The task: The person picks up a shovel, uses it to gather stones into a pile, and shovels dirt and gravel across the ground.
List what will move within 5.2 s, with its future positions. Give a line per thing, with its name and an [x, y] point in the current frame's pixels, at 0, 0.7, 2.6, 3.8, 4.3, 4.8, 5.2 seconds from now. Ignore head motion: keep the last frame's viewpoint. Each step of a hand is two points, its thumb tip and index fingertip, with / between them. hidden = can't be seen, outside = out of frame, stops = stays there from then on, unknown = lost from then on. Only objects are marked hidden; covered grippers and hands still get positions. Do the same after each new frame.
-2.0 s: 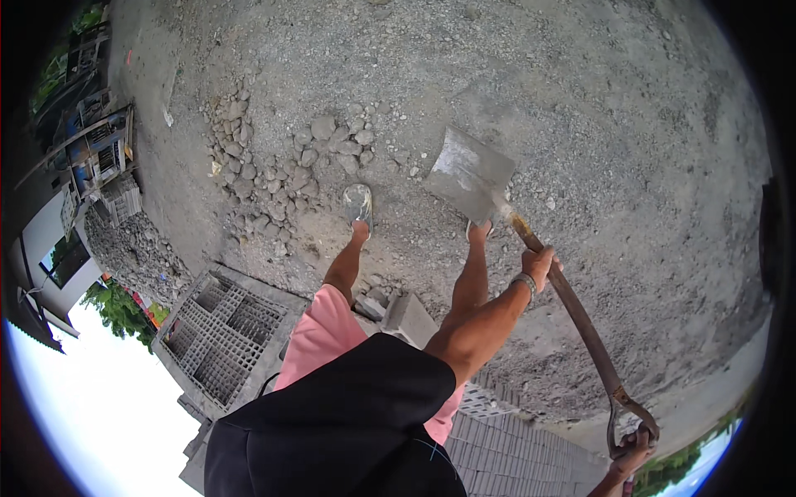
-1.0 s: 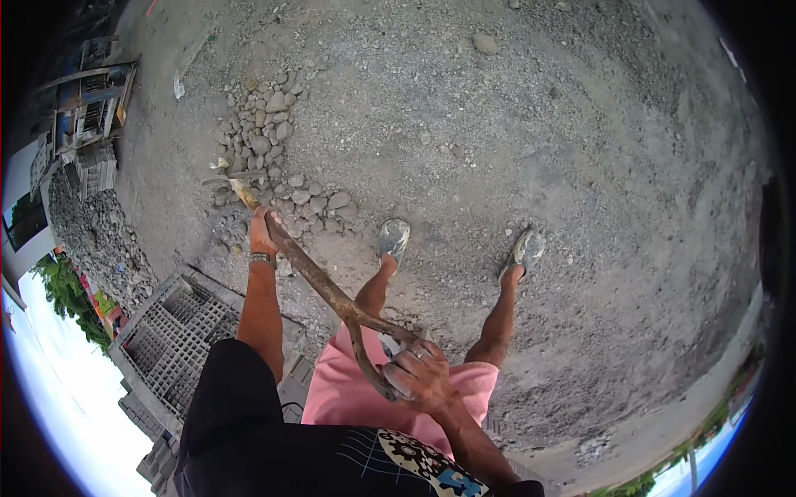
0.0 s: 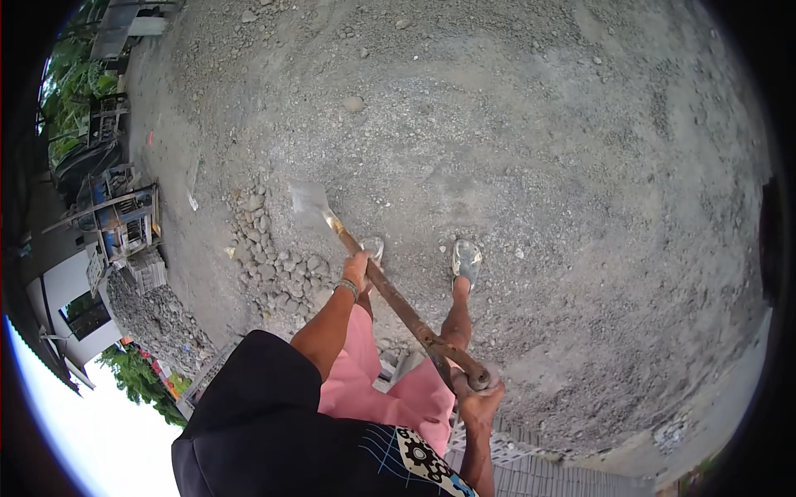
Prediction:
metal shovel with D-handle: [379, 283] [456, 176] [221, 168] [178, 220] [183, 278] [143, 266] [147, 267]
left hand: [370, 251]/[369, 257] [475, 171]/[476, 181] [283, 124]/[291, 127] [201, 171]/[211, 168] [215, 254]/[231, 242] [238, 290]/[248, 286] [300, 350]/[307, 346]
right hand: [456, 375]/[466, 373] [596, 328]/[600, 332] [173, 275]/[171, 224] [133, 278]/[133, 251] [131, 323]/[124, 303] [149, 279]/[149, 260] [129, 251]/[131, 237]

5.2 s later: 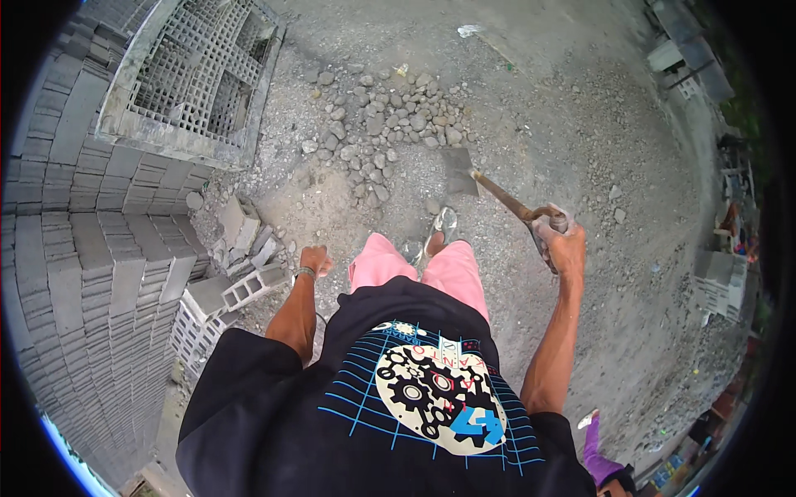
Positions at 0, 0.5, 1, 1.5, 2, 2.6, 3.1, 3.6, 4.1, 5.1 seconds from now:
metal shovel with D-handle: [502, 196] [480, 154] [488, 122] [496, 91] [499, 87] [481, 125] [461, 118] [426, 117] [429, 106] [366, 235]
left hand: [327, 247]/[331, 254] [336, 259]/[341, 262] [344, 249]/[350, 250] [334, 240]/[341, 244] [320, 191]/[323, 197] [291, 243]/[296, 245] [292, 241]/[297, 243] [300, 272]/[310, 277] [394, 318]/[402, 321] [386, 387]/[391, 380]
right hand: [538, 226]/[544, 211] [531, 125]/[535, 129] [542, 76]/[546, 82] [513, 54]/[520, 56] [497, 89]/[507, 88] [480, 126]/[493, 123] [458, 120]/[471, 114] [423, 83]/[438, 77] [412, 27]/[419, 22] [318, 230]/[326, 219]

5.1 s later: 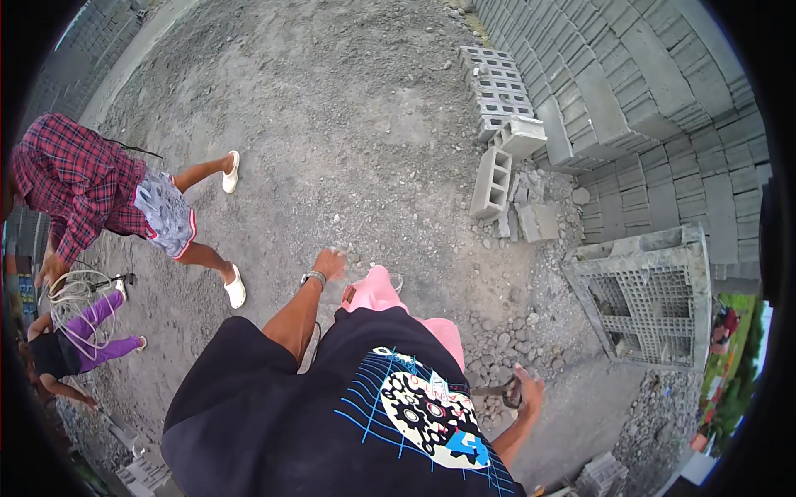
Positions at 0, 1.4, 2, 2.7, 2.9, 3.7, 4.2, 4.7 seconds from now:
metal shovel with D-handle: [488, 391] [454, 60] [461, 75] [452, 77] [448, 70] [441, 66] stops
left hand: [343, 258]/[344, 266] [305, 175]/[305, 178] [333, 111]/[335, 118] [332, 139]/[333, 146] [328, 149]/[329, 157] [338, 145]/[338, 152] stops
right hand: [519, 368]/[519, 378] [446, 62]/[460, 72] [496, 76]/[509, 82] [486, 73]/[498, 79] [468, 62]/[488, 69] [458, 54]/[479, 58] [468, 57]/[483, 61] [468, 54]/[484, 59]

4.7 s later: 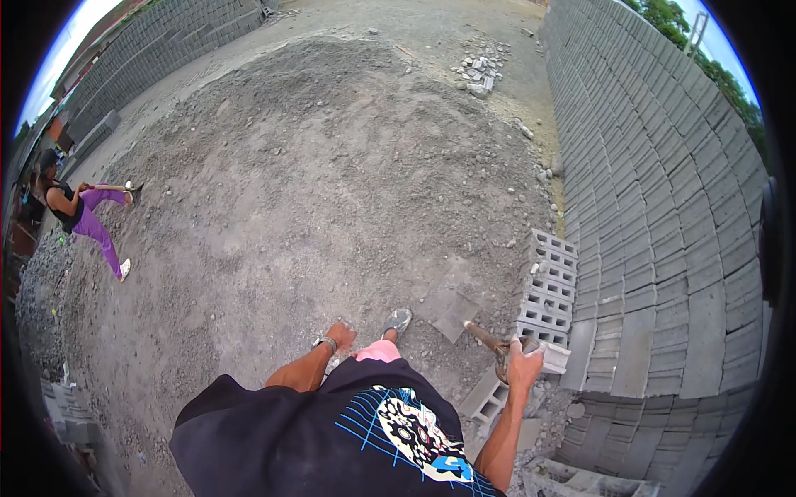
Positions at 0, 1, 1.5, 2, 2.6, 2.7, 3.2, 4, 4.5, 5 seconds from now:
metal shovel with D-handle: [485, 337] [481, 339] [480, 336] [486, 333] [492, 336] [494, 337] [492, 343] [454, 332] [467, 406] [396, 450]
left hand: [353, 337]/[352, 343] [354, 346]/[350, 344] [356, 346]/[352, 344] [351, 348]/[348, 351] [347, 335]/[349, 339] [347, 335]/[348, 339] [336, 344]/[336, 344] [438, 322]/[438, 343] [468, 366]/[464, 370] [404, 441]/[401, 441]
right hand: [517, 340]/[532, 342] [526, 343]/[529, 345] [524, 340]/[537, 341] [519, 340]/[532, 344] [520, 345]/[535, 352] [518, 345]/[534, 352] [488, 353]/[505, 358] [421, 335]/[442, 334] [462, 482]/[468, 484] outside

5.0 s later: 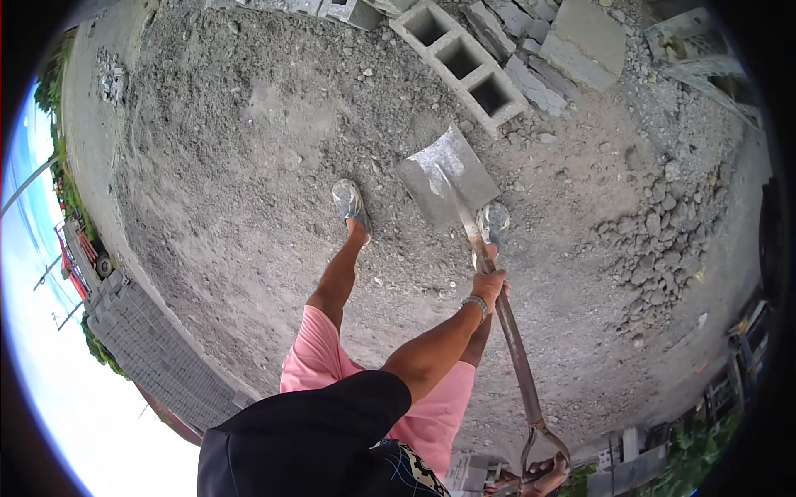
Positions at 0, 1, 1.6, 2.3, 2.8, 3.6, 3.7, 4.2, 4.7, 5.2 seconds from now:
metal shovel with D-handle: [500, 298] [452, 275] [402, 199] [331, 407] [380, 308] [434, 198] [439, 201] [389, 146] [369, 89] [350, 99]
left hand: [499, 264]/[498, 268] [460, 252]/[458, 257] [399, 154]/[398, 156] [305, 393]/[309, 396] [357, 278]/[359, 279] [481, 225]/[484, 233] [489, 238]/[492, 246] [418, 150]/[420, 157] [398, 93]/[404, 108] [348, 77]/[351, 83]
right hand: [562, 449]/[554, 455] [529, 448]/[520, 451] [483, 362]/[479, 363] [399, 422]/[387, 409] [560, 372]/[563, 371] [554, 340]/[549, 354] [565, 357]/[560, 373] [493, 264]/[494, 262] [488, 160]/[490, 169] [478, 206]/[474, 220]

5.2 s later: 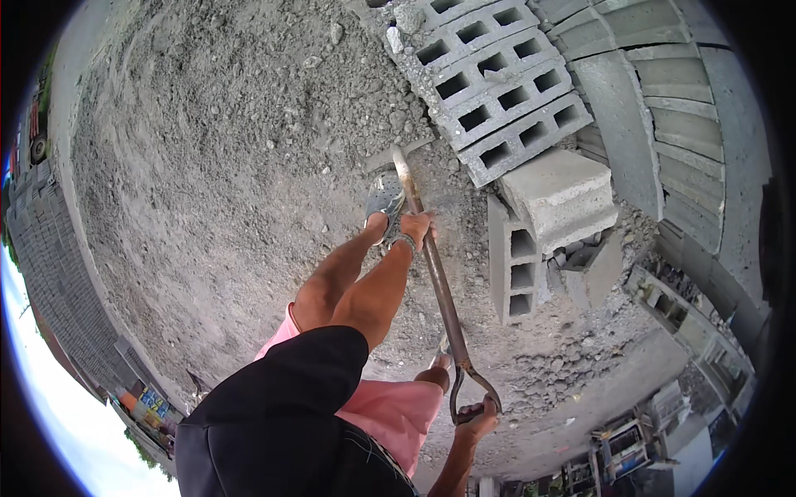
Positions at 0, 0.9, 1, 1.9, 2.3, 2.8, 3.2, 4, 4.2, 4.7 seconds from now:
metal shovel with D-handle: [433, 255] [468, 338] [458, 350] outside [344, 422] [448, 322] [410, 250] [392, 176] [373, 169] [366, 177]
left hand: [431, 211]/[430, 217] [454, 314]/[458, 315] [442, 334]/[450, 337] outside/[321, 496] [344, 397]/[348, 396] [461, 316]/[462, 321] [447, 291]/[447, 299] [411, 189]/[410, 199] [375, 121]/[377, 133] [358, 134]/[356, 139]
right hand: [491, 397]/[486, 402] [588, 433]/[585, 434] [597, 434]/[594, 435] [329, 494]/[325, 491] [421, 476]/[425, 474] [511, 444]/[510, 435] [478, 373]/[474, 364] [470, 303]/[468, 307] [455, 325]/[454, 330] [473, 342]/[468, 348]

